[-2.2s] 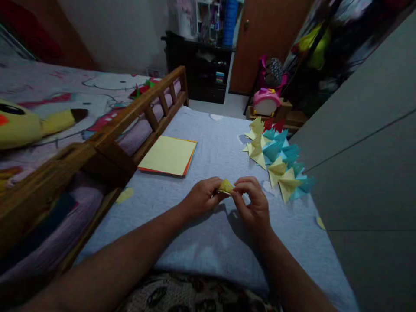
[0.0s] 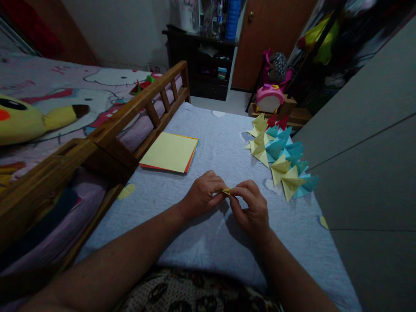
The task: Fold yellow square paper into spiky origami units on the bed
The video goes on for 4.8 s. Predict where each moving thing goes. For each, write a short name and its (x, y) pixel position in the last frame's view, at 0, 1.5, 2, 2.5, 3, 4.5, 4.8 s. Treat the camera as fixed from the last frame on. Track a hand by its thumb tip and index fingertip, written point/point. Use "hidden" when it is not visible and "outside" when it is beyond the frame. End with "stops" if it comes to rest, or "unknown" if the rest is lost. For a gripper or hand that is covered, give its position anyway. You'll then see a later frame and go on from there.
yellow folded origami paper: (227, 192) (228, 202) (228, 208) (227, 211) (226, 212) (227, 215) (227, 201)
left hand: (228, 192)/(227, 197) (231, 203)/(228, 208) (231, 210)/(229, 214) (235, 210)/(240, 216) (235, 211)/(240, 218) (237, 211)/(226, 218) (233, 200)/(228, 206)
right hand: (233, 195)/(227, 194) (231, 192)/(230, 198) (229, 197)/(234, 200) (236, 197)/(232, 197) (235, 197)/(232, 198) (244, 187)/(248, 192) (227, 199)/(233, 195)

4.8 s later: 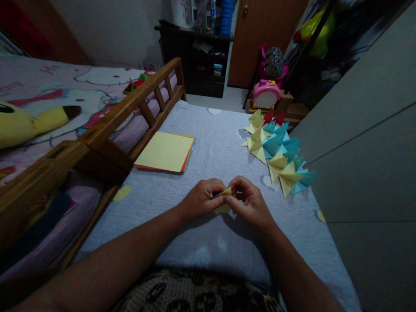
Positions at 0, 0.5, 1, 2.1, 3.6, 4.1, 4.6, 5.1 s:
yellow folded origami paper: (224, 199) (227, 192) (227, 194) (222, 183) (223, 192) (223, 189) stops
left hand: (231, 198)/(225, 204) (231, 197)/(223, 205) (230, 200)/(224, 206) (214, 183)/(223, 181) (218, 185)/(222, 188) (217, 182)/(220, 176) (220, 187)/(222, 188) (219, 193)/(220, 191)
right hand: (224, 197)/(230, 193) (224, 193)/(232, 197) (234, 186)/(232, 195) (232, 189)/(224, 190) (233, 186)/(229, 183) (232, 184)/(231, 188) (229, 186)/(225, 191) (234, 190)/(228, 192)

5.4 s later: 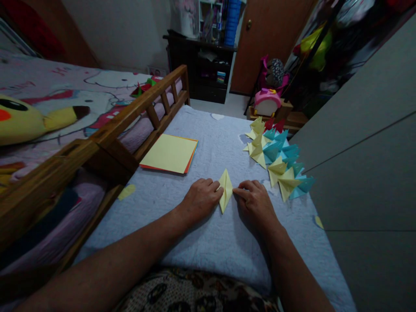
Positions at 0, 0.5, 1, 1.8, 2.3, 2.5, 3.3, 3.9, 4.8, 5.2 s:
left hand: (218, 195)/(219, 194) (218, 191)/(217, 195) (226, 187)/(227, 182) (218, 187)/(224, 178) (213, 194)/(223, 191) (214, 196)/(223, 188) (212, 186)/(214, 189) (212, 185)/(211, 185) (209, 198)/(213, 195) (208, 192)/(209, 195)
right hand: (239, 194)/(232, 195) (229, 192)/(232, 190) (229, 197)/(225, 184) (231, 193)/(226, 187) (230, 196)/(224, 191) (229, 196)/(224, 191) (226, 191)/(222, 193) (227, 188)/(226, 186) (229, 198)/(222, 198) (236, 197)/(230, 193)

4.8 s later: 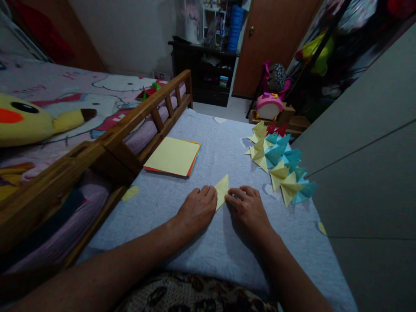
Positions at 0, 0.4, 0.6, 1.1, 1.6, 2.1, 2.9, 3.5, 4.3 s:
yellow folded origami paper: (222, 191) (220, 193) (220, 193) (220, 191) (229, 188) (231, 192) (234, 189) (231, 194) (227, 196)
left hand: (211, 201)/(214, 198) (209, 195)/(211, 198) (209, 191)/(217, 191) (210, 192)/(220, 181) (218, 195)/(220, 190) (222, 203)/(225, 192) (228, 206)/(229, 201) (224, 194)/(234, 197) (229, 205)/(229, 194)
right hand: (230, 201)/(223, 201) (238, 200)/(232, 197) (232, 202)/(225, 187) (231, 196)/(226, 189) (232, 196)/(233, 178) (234, 191)/(233, 190) (234, 190)/(232, 191) (235, 190)/(235, 191) (227, 197)/(228, 199)

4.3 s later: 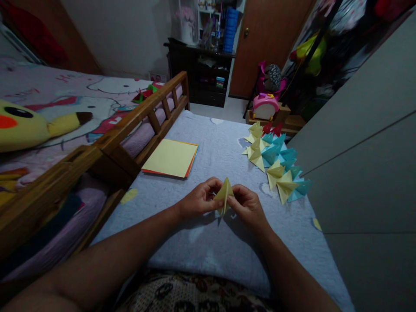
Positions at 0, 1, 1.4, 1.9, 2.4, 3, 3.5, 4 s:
yellow folded origami paper: (224, 196) (224, 196) (222, 197) (221, 197) (221, 196) (220, 196) (222, 202) (226, 206)
left hand: (227, 204)/(226, 194) (225, 195)/(226, 195) (226, 201)/(223, 195) (224, 195)/(225, 193) (225, 197)/(226, 195) (223, 195)/(223, 197) (227, 205)/(226, 206) (228, 207)/(220, 211)
right hand: (225, 197)/(226, 199) (225, 197)/(228, 196) (224, 197)/(227, 198) (224, 196)/(229, 198) (224, 193)/(227, 199) (227, 191)/(230, 206) (222, 196)/(223, 195) (225, 195)/(225, 198)

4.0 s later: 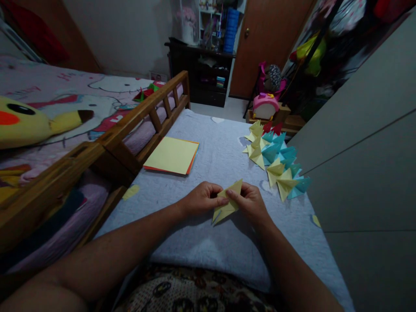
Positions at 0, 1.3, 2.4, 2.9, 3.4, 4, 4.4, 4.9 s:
yellow folded origami paper: (227, 202) (223, 193) (227, 197) (224, 199) (224, 200) (222, 190) (221, 192) (217, 193)
left hand: (229, 202)/(221, 207) (221, 189)/(222, 189) (227, 198)/(222, 201) (228, 199)/(220, 204) (230, 201)/(222, 205) (224, 185)/(223, 185) (222, 186)/(222, 185) (217, 191)/(219, 188)
right hand: (226, 191)/(225, 194) (237, 187)/(235, 179) (229, 192)/(231, 199) (226, 192)/(227, 197) (226, 192)/(225, 196) (226, 191)/(228, 196) (233, 197)/(225, 187) (228, 195)/(221, 194)

